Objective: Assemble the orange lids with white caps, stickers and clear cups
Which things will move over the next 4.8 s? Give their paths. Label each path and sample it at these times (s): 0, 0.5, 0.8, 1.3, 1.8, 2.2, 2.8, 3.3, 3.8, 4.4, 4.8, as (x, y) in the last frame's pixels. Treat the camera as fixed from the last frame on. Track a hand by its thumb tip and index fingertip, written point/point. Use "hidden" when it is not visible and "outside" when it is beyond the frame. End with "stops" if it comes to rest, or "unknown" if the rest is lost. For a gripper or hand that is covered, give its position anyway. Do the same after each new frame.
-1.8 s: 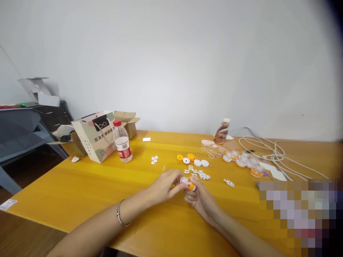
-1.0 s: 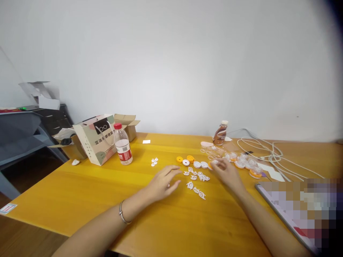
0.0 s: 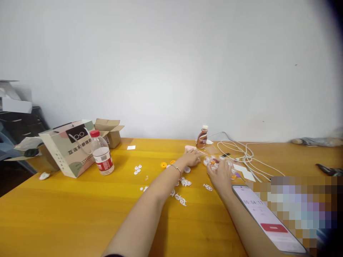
bunch of clear plastic cups: (185, 160) (180, 160) (175, 160) stops
orange round lid: hidden hidden hidden hidden (156, 171) (156, 171) (156, 173) (157, 198) (158, 201) (160, 202) (158, 204)
small white plastic base: hidden hidden hidden hidden hidden (138, 169) (159, 202) hidden hidden hidden hidden
left hand: (201, 161)/(204, 154) (182, 163)/(187, 160) (181, 149)/(182, 147) (170, 147)/(170, 145) (152, 157)/(152, 154) (137, 173)/(138, 174) (153, 192)/(156, 191) (145, 178)/(146, 180) (148, 182)/(149, 183) (157, 205)/(159, 206) (158, 202)/(158, 203)
right hand: (209, 164)/(214, 159) (204, 164)/(206, 161) (204, 164)/(205, 161) (198, 166)/(198, 164) (191, 169)/(191, 167) (175, 175)/(173, 174) (158, 176)/(156, 170) (161, 202)/(158, 191) (162, 205)/(159, 195) (160, 208)/(159, 194) (159, 209)/(157, 196)

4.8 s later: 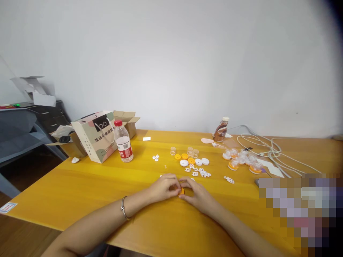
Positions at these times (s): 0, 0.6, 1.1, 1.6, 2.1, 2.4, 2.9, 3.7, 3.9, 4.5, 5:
orange round lid: (182, 191) (182, 191) (182, 191) (182, 186) (184, 181) (182, 181) (182, 182) (182, 182) (182, 183) (180, 187) (179, 190)
tiny white gear: hidden hidden hidden hidden (164, 177) (165, 177) (171, 179) (182, 184) (182, 186) stops
tiny white gear: hidden hidden hidden hidden hidden hidden hidden hidden (169, 179) (179, 183) (179, 186)
left hand: (180, 190)/(180, 191) (180, 190)/(179, 190) (180, 192)/(180, 192) (179, 184)/(181, 182) (163, 178)/(163, 176) (166, 176)/(166, 177) (178, 188)/(179, 189) (170, 187)/(168, 183) (169, 185)/(168, 186) (178, 182)/(180, 182) (180, 185)/(178, 184)
right hand: (182, 196)/(179, 184) (182, 196)/(178, 183) (180, 197)/(179, 182) (182, 185)/(182, 178) (184, 181)/(184, 176) (183, 185)/(182, 177) (183, 187)/(181, 177) (183, 185)/(182, 177) (183, 185)/(182, 178) (180, 189)/(178, 182) (179, 190)/(179, 182)

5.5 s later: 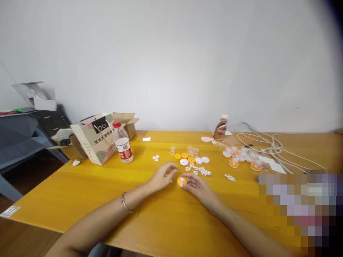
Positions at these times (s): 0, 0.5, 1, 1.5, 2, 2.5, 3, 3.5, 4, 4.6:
orange round lid: (182, 181) (187, 178) (186, 179) (183, 179) (184, 181) (184, 187) (180, 190) hidden hidden hidden
white round cap: (198, 161) (198, 161) (186, 165) (172, 170) (179, 178) (180, 187) (179, 188) (178, 191) stops
white cartoon sticker: hidden hidden hidden hidden hidden hidden hidden (192, 180) (193, 180) (182, 176)
left hand: (177, 171)/(179, 169) (193, 161)/(193, 160) (202, 162)/(201, 162) (171, 169)/(173, 162) (177, 181)/(182, 173) (175, 187)/(187, 184) (177, 194)/(188, 187) (181, 197)/(188, 185) (193, 181)/(195, 179) (182, 177)/(183, 174)
right hand: (182, 184)/(181, 177) (185, 183)/(188, 174) (184, 184)/(185, 174) (181, 184)/(182, 175) (182, 185)/(180, 176) (181, 190)/(181, 183) (181, 191)/(186, 184) (202, 167)/(206, 166) (200, 169)/(202, 172) (190, 176)/(190, 178)

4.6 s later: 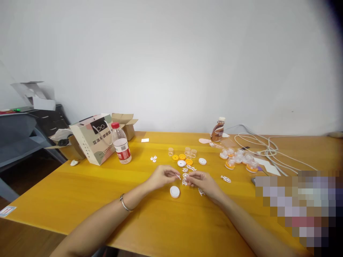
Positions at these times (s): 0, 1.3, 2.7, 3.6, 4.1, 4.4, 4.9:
white cartoon sticker: (178, 177) hidden (185, 183) (185, 174) (186, 176) (182, 174) (175, 187)
left hand: (179, 178)/(180, 175) (184, 182)/(187, 181) (186, 185)/(187, 183) (184, 174)/(187, 170) (187, 178)/(191, 173) (184, 176)/(185, 171) (176, 189)/(178, 187)
right hand: (186, 177)/(186, 178) (187, 179)/(185, 181) (191, 172)/(191, 170) (187, 178)/(183, 170) (188, 175)/(187, 172) (185, 177)/(186, 171) (176, 199)/(175, 183)

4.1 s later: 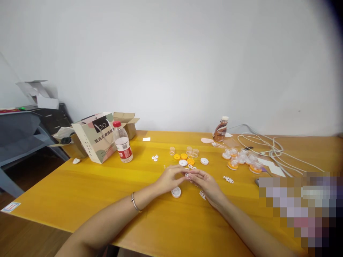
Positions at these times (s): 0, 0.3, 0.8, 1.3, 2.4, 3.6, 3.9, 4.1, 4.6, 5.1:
clear plastic cup: (172, 151) (172, 151) (172, 151) (172, 151) (179, 176) (181, 182) (177, 181) stops
orange round lid: hidden hidden hidden hidden hidden (182, 194) (182, 191) (182, 189) stops
white round cap: (176, 191) (176, 191) (176, 192) (178, 190) (184, 183) (181, 189) (181, 187) (181, 185) stops
white cartoon sticker: (188, 176) (184, 174) (176, 187) (178, 188) (183, 179) (181, 184) (180, 182) (180, 181) (180, 182) hidden
left hand: (189, 178)/(193, 173) (185, 176)/(186, 171) (178, 189)/(179, 187) (177, 170)/(177, 169) (180, 180)/(180, 173) (178, 180)/(185, 175) (182, 182)/(179, 178) (180, 178)/(184, 169) (182, 180)/(185, 176) (181, 181)/(180, 180)
right hand: (190, 175)/(189, 172) (187, 177)/(188, 171) (177, 199)/(176, 183) (180, 194)/(177, 187) (182, 185)/(179, 178) (183, 191)/(176, 185) (179, 192)/(174, 182) (180, 189)/(174, 181) (180, 190)/(175, 184) (181, 189)/(176, 182)

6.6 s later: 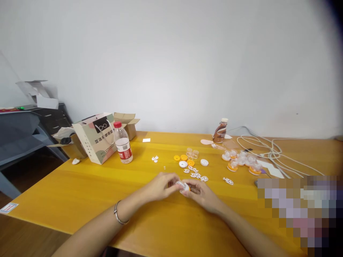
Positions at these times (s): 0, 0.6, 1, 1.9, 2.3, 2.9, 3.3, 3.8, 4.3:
clear plastic cup: (181, 185) (215, 161) (222, 162) (225, 160) (225, 162) (224, 165) stops
orange round lid: (185, 189) (219, 164) hidden hidden hidden hidden hidden hidden hidden
white round cap: (184, 187) (217, 163) (223, 166) (225, 164) (225, 165) stops
orange round lid: (177, 158) (177, 158) (177, 158) (177, 158) (180, 189) stops
small white plastic base: hidden (155, 161) (157, 162) (179, 190) hidden hidden hidden hidden hidden
left hand: (182, 186)/(181, 184) (153, 158)/(156, 155) (158, 161)/(159, 163) (179, 160)/(178, 159) (183, 194)/(181, 184) (162, 166)/(165, 167) (165, 167)/(166, 170) (164, 166)/(164, 167) (179, 189)/(176, 188)
right hand: (183, 192)/(177, 185) (211, 162)/(214, 162) (220, 164)/(226, 163) (219, 159)/(224, 156) (207, 160)/(210, 157) (184, 188)/(183, 185) (184, 192)/(183, 189) (183, 195)/(180, 185) (181, 194)/(181, 190)

